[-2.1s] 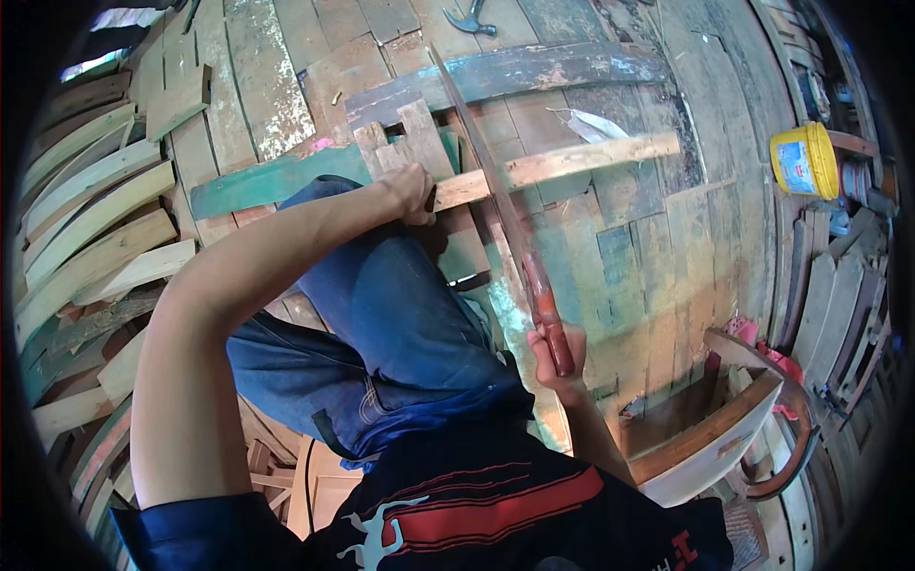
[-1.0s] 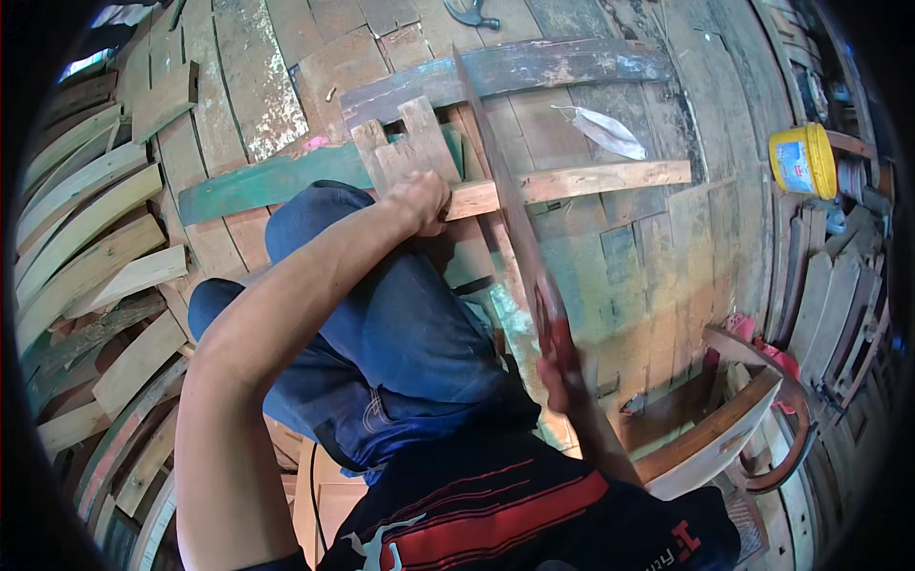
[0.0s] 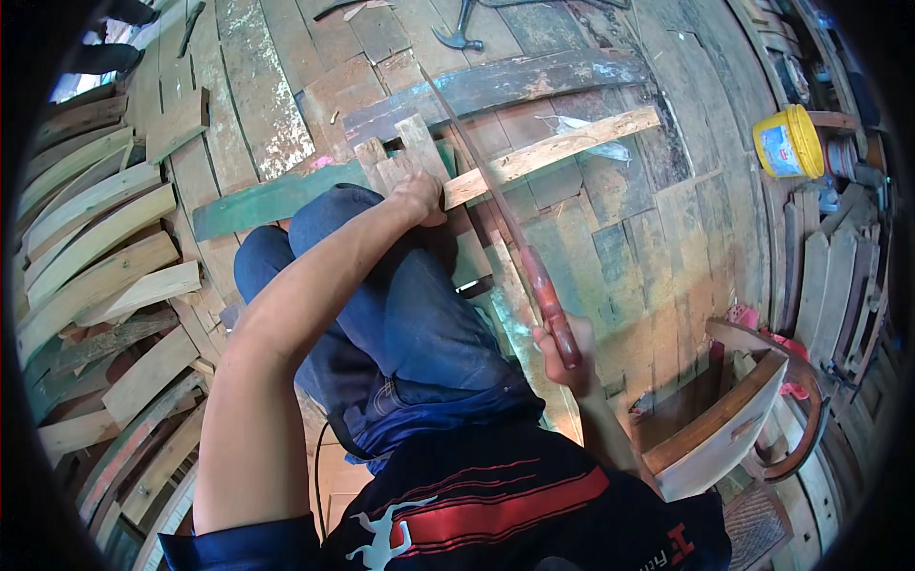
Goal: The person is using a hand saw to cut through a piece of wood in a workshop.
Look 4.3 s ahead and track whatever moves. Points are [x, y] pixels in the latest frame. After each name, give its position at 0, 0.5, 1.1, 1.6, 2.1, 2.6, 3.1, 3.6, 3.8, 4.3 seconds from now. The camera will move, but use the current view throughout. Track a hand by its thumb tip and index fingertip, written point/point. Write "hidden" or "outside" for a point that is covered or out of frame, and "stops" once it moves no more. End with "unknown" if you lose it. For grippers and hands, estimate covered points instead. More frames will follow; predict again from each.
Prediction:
hand saw with red-brown handle: [512, 224] [497, 193] [497, 187] [502, 199] [523, 234] [524, 225] [512, 205] [507, 183] [544, 251] [529, 236]
left hand: [440, 218]/[429, 202] [450, 216]/[434, 199] [462, 211]/[446, 178] stops
right hand: [542, 332]/[546, 332] [529, 298]/[536, 304] [527, 300]/[530, 291] [545, 313]/[546, 299] [557, 354]/[557, 328] [548, 332]/[550, 324] [544, 315]/[550, 307] [538, 313]/[546, 310] [572, 369]/[574, 348] [561, 352]/[569, 354]

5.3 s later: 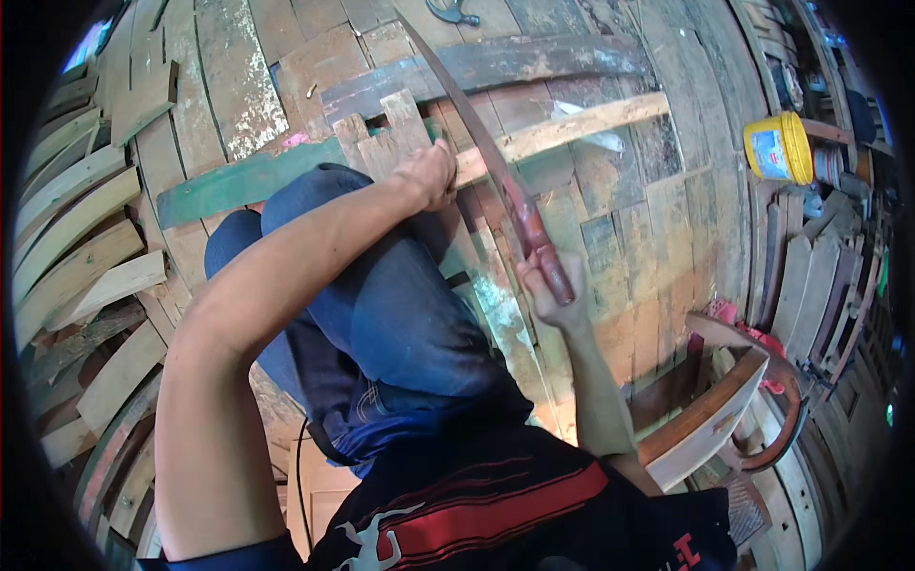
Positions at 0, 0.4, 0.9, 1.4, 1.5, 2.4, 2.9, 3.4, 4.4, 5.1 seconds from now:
hand saw with red-brown handle: [495, 161] [503, 181] [499, 183] [513, 212] [537, 246] [550, 267] [554, 269] [553, 262] [534, 220] [522, 217]
right hand: [529, 296]/[530, 291] [528, 312]/[535, 313] [537, 313]/[539, 311] [547, 336]/[550, 327] [562, 369]/[564, 354] [585, 409]/[588, 386] [598, 378]/[602, 355] [575, 393]/[579, 375] [551, 337]/[556, 340] [559, 336]/[569, 333]

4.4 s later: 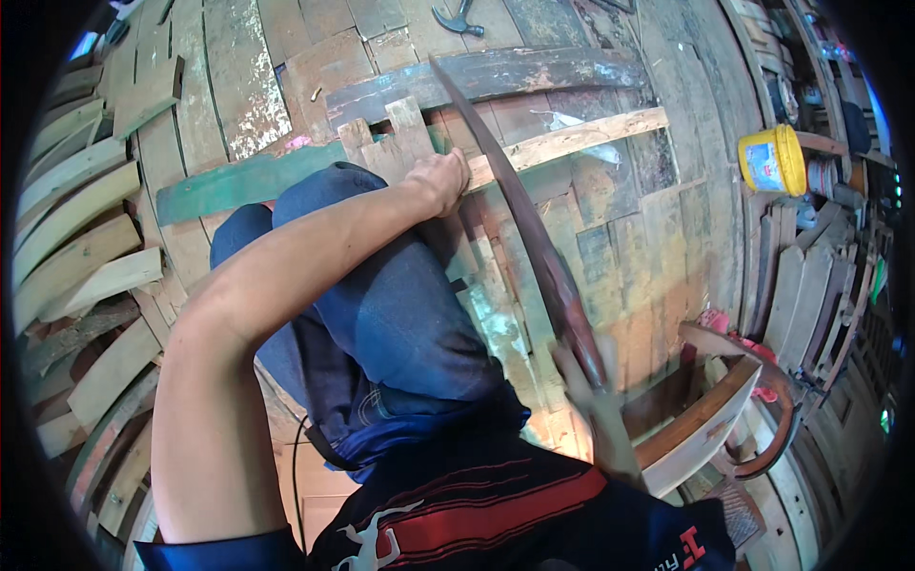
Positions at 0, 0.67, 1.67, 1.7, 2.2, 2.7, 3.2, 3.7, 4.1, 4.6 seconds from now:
hand saw with red-brown handle: [532, 228] [521, 225] [541, 246] [536, 241] [537, 238] [546, 257] [548, 264] [545, 259] [533, 237] [550, 251]
long pale wooden slat: [559, 143] [550, 132] [561, 137] [555, 132] [553, 131] [554, 134] [552, 132] [554, 135] [553, 129] [550, 126]
left hand: [448, 193]/[442, 170] [438, 193]/[434, 168] [444, 198]/[433, 167] [439, 197]/[428, 163] [440, 193]/[430, 169] [445, 193]/[435, 166] [442, 191]/[437, 164] [446, 192]/[440, 146] [439, 192]/[434, 153] [440, 195]/[439, 158]
right hand: [548, 341]/[553, 345] [555, 341]/[565, 338] [552, 332]/[553, 304] [568, 354]/[567, 327] [565, 348]/[564, 334] [565, 358]/[571, 322] [572, 362]/[572, 345] [570, 370]/[584, 351] [564, 349]/[569, 344] [591, 350]/[603, 355]

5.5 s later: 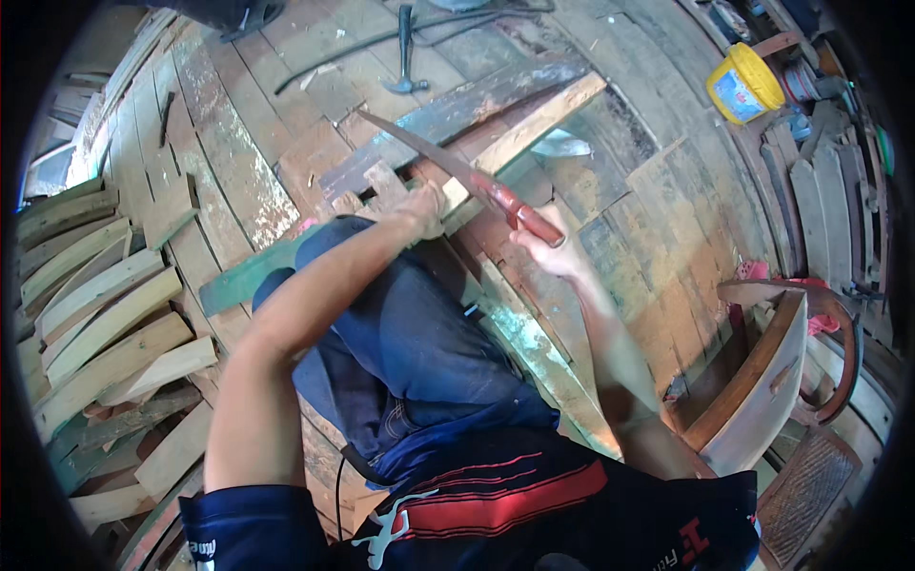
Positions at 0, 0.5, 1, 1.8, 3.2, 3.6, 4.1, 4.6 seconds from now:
hand saw with red-brown handle: [460, 171] [461, 140] [450, 48] [383, 82] [328, 77] [419, 55] [583, 119] [581, 140]
long pale wooden slat: [520, 137] [523, 128] [449, 197] [449, 197] [449, 197] [480, 172] [505, 153] [500, 168]
left hand: [432, 227]/[420, 200] [440, 218]/[423, 193] [395, 125]/[412, 107] [359, 208]/[368, 211] [297, 111]/[315, 133] [410, 114]/[421, 116] [470, 192]/[458, 174] [471, 199]/[461, 176]
right hand: [502, 241]/[514, 239] [545, 215]/[561, 219] [610, 258]/[609, 266] [597, 278]/[584, 287] [608, 241]/[569, 238] [647, 231]/[630, 208] [671, 242]/[666, 232] [667, 256]/[663, 247]

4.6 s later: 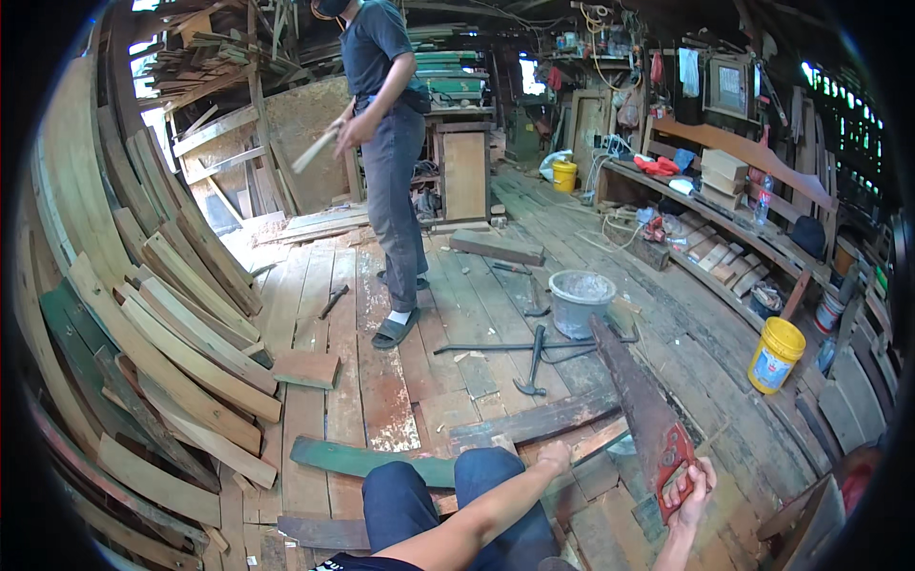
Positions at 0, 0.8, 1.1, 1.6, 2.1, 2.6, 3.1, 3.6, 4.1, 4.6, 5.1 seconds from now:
hand saw with red-brown handle: [646, 408] [650, 412] [639, 427] [630, 413] [630, 423] [619, 426] [603, 418] [597, 424] [613, 451] stops
long pale wooden slat: [592, 444] [585, 426] [592, 443] [595, 433] [593, 437] [572, 450] [572, 450] [572, 450] [614, 422] stops
left hand: [565, 466]/[561, 451] [548, 455]/[546, 437] [565, 464]/[563, 450] [562, 451]/[558, 443] [561, 453]/[556, 447] [548, 403]/[540, 398] [172, 368]/[149, 381] [455, 368]/[452, 363] [572, 465]/[569, 441] [557, 461]/[558, 448] [560, 458]/[557, 449]
right hand: [694, 464]/[692, 461] [698, 462]/[694, 462] [690, 470]/[687, 471] [680, 453]/[680, 462] [673, 458]/[674, 465] [667, 457]/[668, 466] [661, 453]/[662, 462] [652, 454]/[658, 460] [660, 481]/[664, 489] [662, 478]/[667, 488] [644, 491]/[646, 497]

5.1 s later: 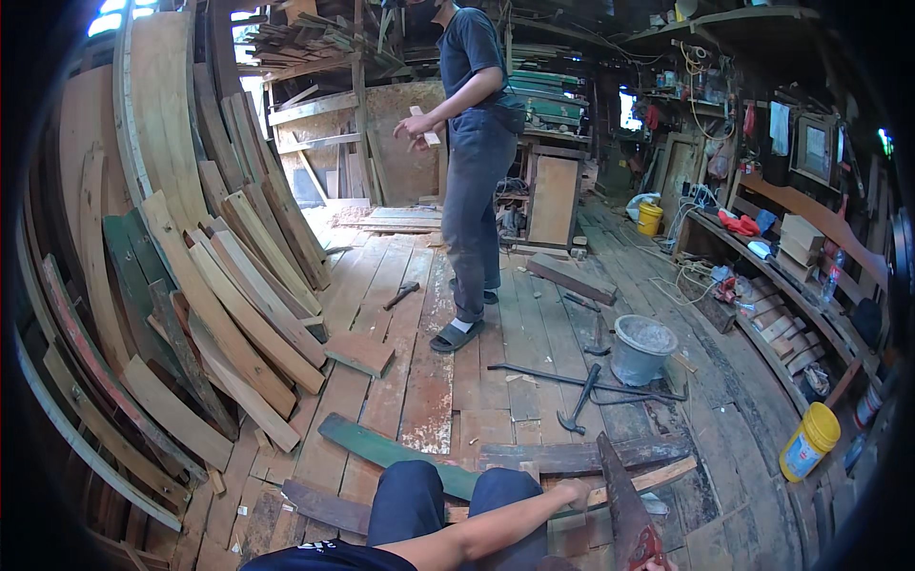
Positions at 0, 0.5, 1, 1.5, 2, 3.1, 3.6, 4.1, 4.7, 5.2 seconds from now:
hand saw with red-brown handle: [629, 511] [629, 526] [624, 513] [605, 516] [608, 521] [607, 516] [605, 511] [606, 516] stops
left hand: [578, 506]/[578, 497] [567, 503]/[564, 496] [555, 494]/[551, 490] [564, 488]/[557, 482] [578, 482]/[573, 476] [595, 489]/[586, 472] [595, 487]/[591, 470] stops
right hand: [645, 559]/[644, 565] [648, 566]/outside outside outside outside [643, 567]/outside [637, 563]/[637, 568] [637, 570]/outside stops

